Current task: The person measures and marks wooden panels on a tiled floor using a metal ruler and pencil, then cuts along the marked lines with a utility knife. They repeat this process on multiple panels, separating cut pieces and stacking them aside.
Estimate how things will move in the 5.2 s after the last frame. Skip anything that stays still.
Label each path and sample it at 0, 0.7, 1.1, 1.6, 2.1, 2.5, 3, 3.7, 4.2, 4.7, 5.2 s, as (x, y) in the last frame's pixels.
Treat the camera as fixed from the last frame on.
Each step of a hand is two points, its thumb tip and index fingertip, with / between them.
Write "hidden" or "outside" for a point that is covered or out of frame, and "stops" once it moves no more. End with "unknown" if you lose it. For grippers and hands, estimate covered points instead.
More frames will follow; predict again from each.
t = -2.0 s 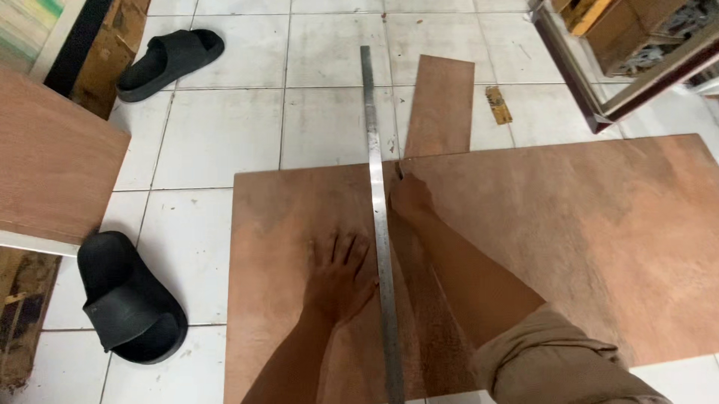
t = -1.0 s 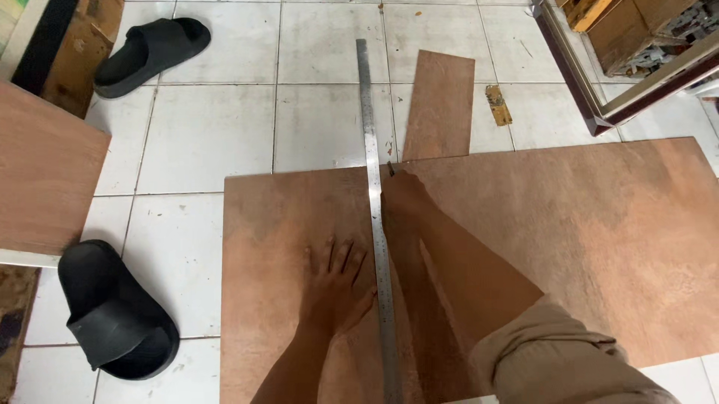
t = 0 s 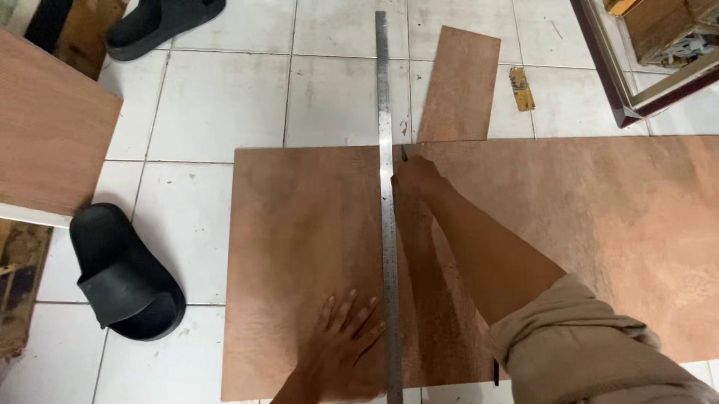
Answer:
long metal ruler: (388, 208) (388, 219) (389, 236) (397, 263) (395, 264) (406, 319) (455, 285) (443, 265) outside stops
utility knife: (404, 155) (409, 208) (415, 266) (432, 365) outside (408, 336) (474, 293) (440, 275) (466, 332) stops
small rectangular plywood panel: (309, 267) (309, 267) (309, 267) (309, 267) (309, 267) (310, 256) (329, 297) (272, 268) (309, 140) (398, 183) (474, 189)
left hand: (385, 391)/(384, 324) (385, 390)/(384, 325) (379, 396)/(384, 330) (381, 372)/(391, 337) (381, 398)/(387, 328) (281, 294)/(235, 280) (234, 297)/(235, 290) (153, 300)/(132, 312) (161, 161)/(170, 176) (240, 192)/(261, 202) (294, 164)/(297, 190)
right hand: (393, 167)/(400, 180) (400, 214)/(406, 233) (402, 272)/(413, 287) (416, 359)/(423, 387) outside (372, 327)/(409, 316) (430, 299)/(475, 276) (433, 280)/(456, 261) (499, 148)/(491, 155) (509, 165)/(508, 150) (581, 257)/(583, 247)

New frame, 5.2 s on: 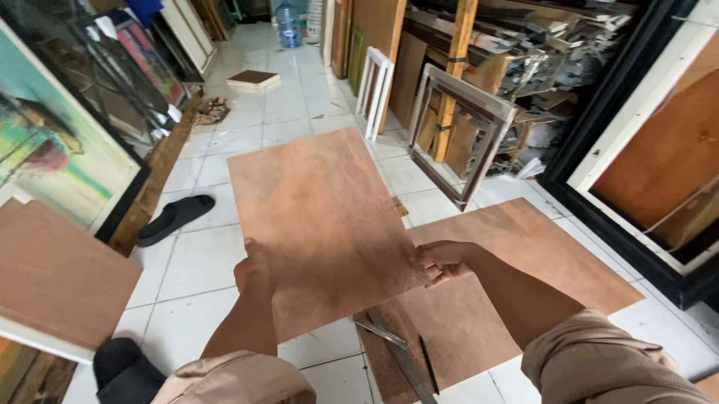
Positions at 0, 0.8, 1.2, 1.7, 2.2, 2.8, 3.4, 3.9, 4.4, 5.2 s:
long metal ruler: (393, 342) (393, 342) (393, 342) (393, 342) (393, 342) (393, 342) (354, 266) (411, 275) (459, 286) (409, 221)
large plywood sheet: (506, 286) (506, 286) (506, 286) (506, 286) (506, 286) (506, 286) (506, 286) (451, 335) (446, 335) (443, 339)
small rectangular plywood panel: (324, 228) (250, 232) (14, 259) outside outside outside stops
left hand: (248, 241)/(254, 268) (220, 262)/(195, 257) (16, 399)/(17, 385) outside outside (276, 336)/(272, 323) (384, 354)/(361, 325) (325, 401)/(307, 359) (316, 364)/(303, 353) (311, 289)/(285, 286)
right hand: (412, 262)/(413, 258) (356, 243)/(356, 238) (186, 266)/(213, 255) (95, 341)/(107, 345) (173, 318)/(181, 326) (372, 315)/(378, 297) (349, 315)/(362, 289) (420, 295)/(421, 297) (484, 285)/(481, 292) (454, 260)/(458, 250)

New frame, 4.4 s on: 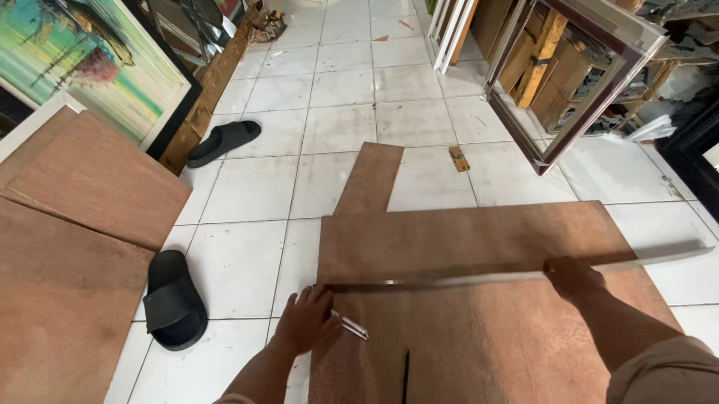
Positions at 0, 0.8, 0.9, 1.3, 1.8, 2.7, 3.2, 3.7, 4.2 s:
long metal ruler: (522, 275) (494, 226) (493, 223) (487, 214) (482, 213) (476, 212) (478, 210) (484, 222) (493, 237)
left hand: (340, 316)/(329, 302) (347, 238)/(321, 230) (349, 236)/(324, 229) (350, 234)/(331, 228) (354, 234)/(334, 224) (352, 237)/(334, 224) (355, 233)/(334, 225) (357, 239)/(337, 228) (331, 245)/(313, 249)
right hand: (551, 269)/(544, 275) (518, 233)/(526, 221) (511, 230)/(527, 220) (503, 234)/(512, 218) (497, 240)/(499, 221) (499, 238)/(498, 218) (499, 237)/(499, 219) (498, 241)/(503, 219) (405, 369)/(392, 355)

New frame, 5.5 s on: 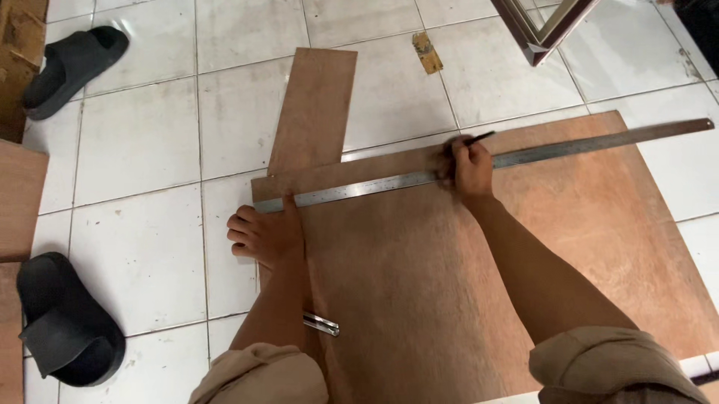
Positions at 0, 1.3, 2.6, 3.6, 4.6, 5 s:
long metal ruler: (483, 164) (474, 171) (480, 169) (482, 169) (525, 281) (541, 289)
utility knife: (320, 323) (320, 323) (320, 323) (320, 323) (197, 311) (171, 305)
black pencil: (472, 141) (421, 148) (434, 150) (435, 151) (500, 246) (497, 236)
left hand: (292, 197)/(255, 214) (289, 200)/(255, 214) (290, 200)/(255, 213) (291, 199)/(255, 213) (257, 320)/(228, 306) (338, 320)/(309, 301)
right hand: (451, 140)/(445, 150) (398, 151)/(396, 142) (420, 153)/(420, 162) (423, 154)/(424, 165) (499, 285)/(500, 279) (498, 274)/(500, 260)

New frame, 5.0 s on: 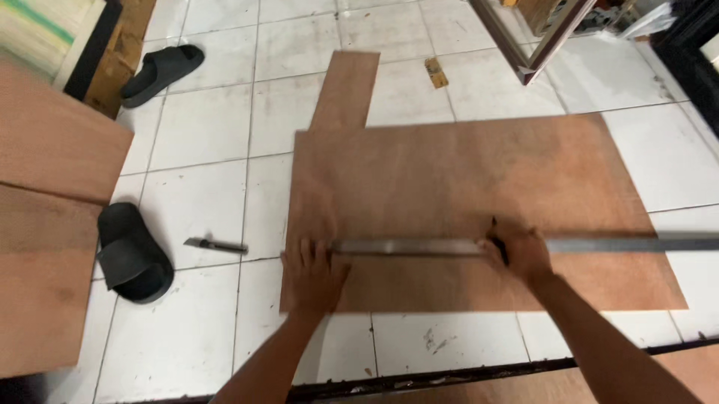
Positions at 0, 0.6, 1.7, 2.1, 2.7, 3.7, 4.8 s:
long metal ruler: (517, 246) (480, 266) (508, 270) (508, 272) (505, 271) (508, 270) (519, 214)
black pencil: (499, 241) (484, 256) (482, 245) (478, 247) (470, 248) (468, 251) (555, 219)
left hand: (348, 260)/(326, 242) (314, 264)/(276, 270) (313, 262)/(278, 271) (312, 263)/(279, 271) (311, 261)/(279, 271) (312, 262)/(279, 270) (296, 216)/(280, 234)
right hand: (485, 242)/(488, 234) (466, 264)/(476, 256) (451, 238)/(449, 252) (449, 242)/(450, 257) (440, 243)/(442, 257) (438, 242)/(440, 253) (519, 219)/(527, 214)

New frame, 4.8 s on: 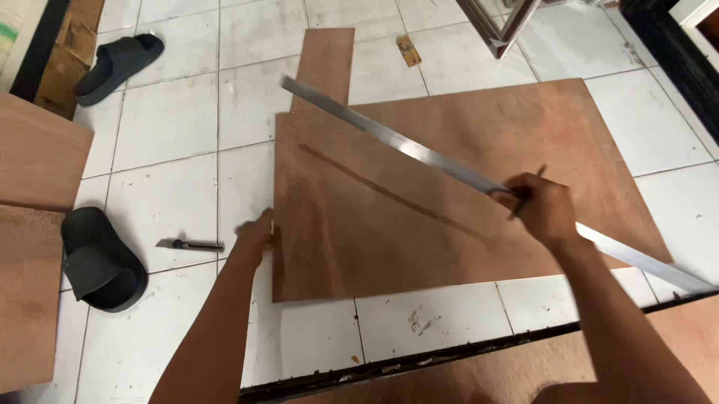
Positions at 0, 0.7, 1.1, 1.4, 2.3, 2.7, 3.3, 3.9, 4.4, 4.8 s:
long metal ruler: (494, 191) (373, 213) (353, 202) (353, 204) (358, 204) (352, 202) (361, 198) (360, 197) (361, 199) (365, 206)
utility knife: (190, 245) (190, 245) (190, 245) (178, 247) (422, 184) (439, 182) (406, 313) (423, 338) (420, 338) (419, 312)
black pencil: (527, 193) (359, 178) (333, 176) (349, 189) (405, 173) (454, 158) stops
large plywood sheet: (449, 189) (405, 202) stops
left hand: (270, 209)/(256, 229) (239, 302)/(235, 305) (210, 269)/(207, 242) (184, 260)/(179, 248) (390, 208)/(382, 212) (345, 199)/(329, 177) (359, 190)/(341, 156) (351, 179)/(337, 154) (352, 180)/(338, 154) (360, 193)/(338, 153)
right hand: (494, 196)/(503, 191) (346, 178)/(352, 169) (339, 190)/(342, 170) (373, 203)/(368, 166) (403, 199)/(414, 203) (432, 204)/(443, 199) (414, 314)/(401, 268) (415, 332)/(417, 295) (415, 327)/(415, 297) (413, 306)/(415, 283)

